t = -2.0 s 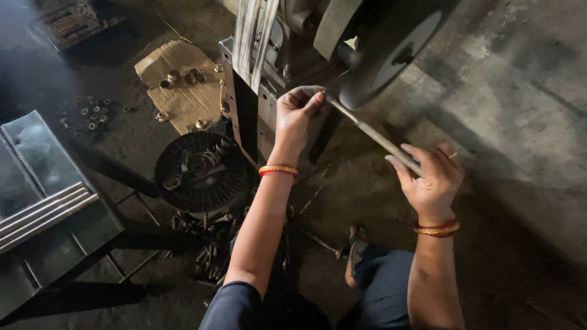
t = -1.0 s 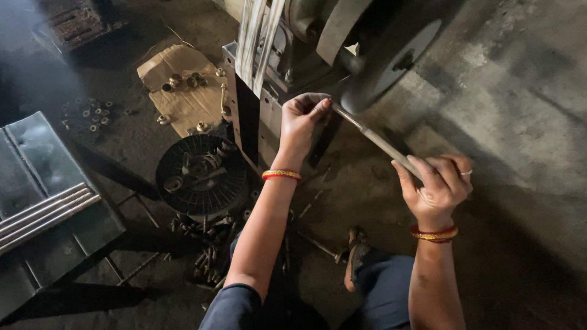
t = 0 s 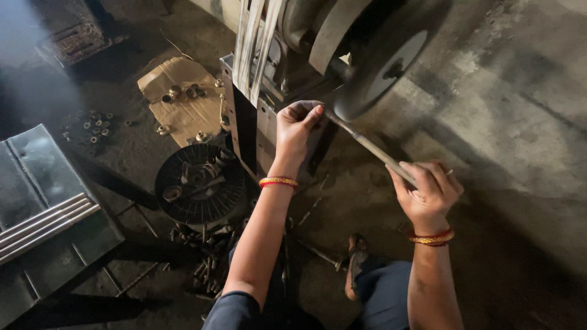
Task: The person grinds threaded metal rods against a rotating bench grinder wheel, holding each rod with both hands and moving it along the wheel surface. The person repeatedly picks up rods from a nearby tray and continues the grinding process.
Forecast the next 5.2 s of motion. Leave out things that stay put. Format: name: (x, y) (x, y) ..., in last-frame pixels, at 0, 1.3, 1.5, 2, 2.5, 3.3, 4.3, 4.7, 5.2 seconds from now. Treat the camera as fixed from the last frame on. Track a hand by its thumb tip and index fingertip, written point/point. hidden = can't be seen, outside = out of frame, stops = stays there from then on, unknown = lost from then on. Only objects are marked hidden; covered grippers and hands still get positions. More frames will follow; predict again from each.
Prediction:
threaded metal rod: (371, 147) (361, 138) (360, 136) (371, 146) (358, 133) stops
left hand: (321, 108)/(322, 106) (311, 100)/(313, 97) (309, 97)/(311, 94) (322, 108)/(324, 106) (308, 96)/(310, 93) (311, 97)/(312, 95) (309, 95)/(311, 91) (313, 97)/(314, 95) (309, 94)/(311, 93)
right hand: (390, 163)/(404, 165) (383, 159)/(394, 157) (380, 156)/(393, 153) (389, 167)/(405, 164) (378, 153)/(392, 152) (378, 155)/(394, 153) (379, 156)/(394, 149) (382, 155)/(395, 151) (376, 154)/(391, 149)

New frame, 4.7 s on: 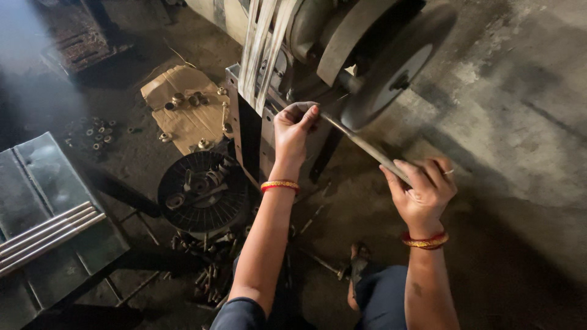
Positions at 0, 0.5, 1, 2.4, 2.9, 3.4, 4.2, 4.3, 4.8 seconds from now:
threaded metal rod: (364, 146) (361, 143) (370, 149) (368, 148) (367, 147) (375, 168) (379, 156) (382, 160) (381, 162)
left hand: (316, 107)/(317, 106) (312, 104)/(314, 103) (323, 109)/(323, 108) (320, 108)/(321, 106) (320, 105)/(321, 104) (338, 173)/(339, 165) (376, 151)/(380, 153) stops
right hand: (385, 165)/(397, 161) (379, 164)/(393, 159) (385, 168)/(400, 163) (385, 167)/(397, 163) (387, 168)/(400, 165) (412, 189)/(413, 194) (401, 178)/(411, 174) stops

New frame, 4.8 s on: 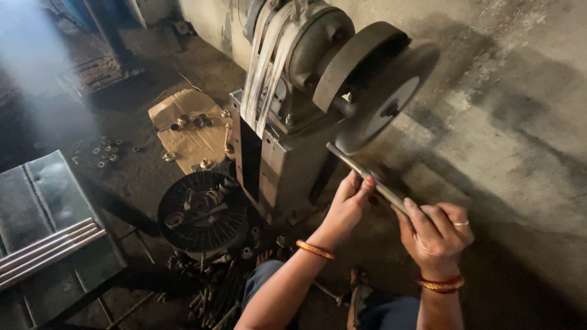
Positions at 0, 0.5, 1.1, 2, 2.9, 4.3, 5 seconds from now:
left hand: (373, 177)/(379, 178) (381, 186)/(387, 183) (373, 180)/(378, 184) (385, 186)/(384, 185) (381, 184)/(381, 181) stops
right hand: (399, 202)/(406, 202) (412, 209)/(414, 214) (402, 207)/(403, 211) (411, 211)/(406, 215) (397, 207)/(405, 207) (395, 205)/(401, 204) (395, 205)/(406, 203)

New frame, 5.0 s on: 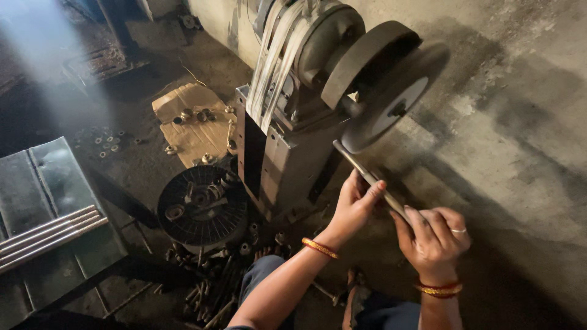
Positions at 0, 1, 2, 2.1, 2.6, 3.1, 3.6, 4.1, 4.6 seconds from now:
threaded metal rod: (379, 187) (388, 174) (384, 183) (382, 182) (379, 183) (378, 181) (381, 183) (382, 186) (377, 182)
left hand: (383, 184)/(379, 173) (399, 179)/(396, 167) (383, 175)/(386, 178) (380, 175)/(384, 178) (376, 178)/(378, 180) (377, 176)/(380, 178) (382, 179)/(383, 181) (382, 180)/(385, 180) (375, 174)/(377, 178)
right hand: (396, 209)/(407, 208) (415, 204)/(424, 200) (401, 204)/(415, 205) (401, 206)/(413, 203) (394, 205)/(407, 203) (393, 205)/(407, 202) (397, 208)/(410, 206) (398, 208)/(410, 208) (393, 206)/(405, 203)

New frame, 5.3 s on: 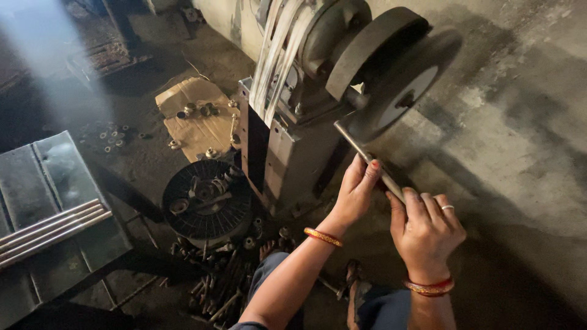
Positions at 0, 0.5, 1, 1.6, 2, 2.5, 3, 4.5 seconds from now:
threaded metal rod: (378, 170) (382, 175) (386, 180) (388, 183) (384, 180) (385, 185) (383, 181) (384, 179)
left hand: (375, 163)/(378, 167) (380, 167)/(382, 171) (383, 172)/(385, 177) (385, 173)/(388, 178) (384, 173)/(384, 178) (383, 173)/(384, 181) (381, 171)/(383, 176) (379, 168)/(384, 173)
right hand: (391, 191)/(406, 190) (396, 195)/(410, 196) (398, 201)/(412, 203) (400, 203)/(413, 206) (397, 207)/(413, 201) (397, 203)/(411, 212) (394, 201)/(408, 206) (394, 194)/(411, 197)

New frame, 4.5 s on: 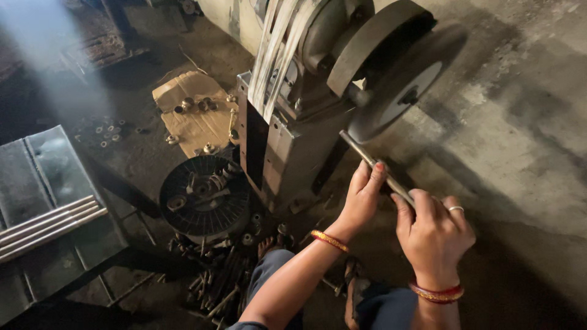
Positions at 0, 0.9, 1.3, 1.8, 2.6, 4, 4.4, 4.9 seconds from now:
right hand: (396, 192)/(413, 195) (399, 198)/(413, 204) (395, 206)/(412, 199) (398, 201)/(415, 202) (398, 200)/(413, 203) (400, 213)/(413, 213) (396, 214)/(410, 221) (400, 201)/(412, 199)

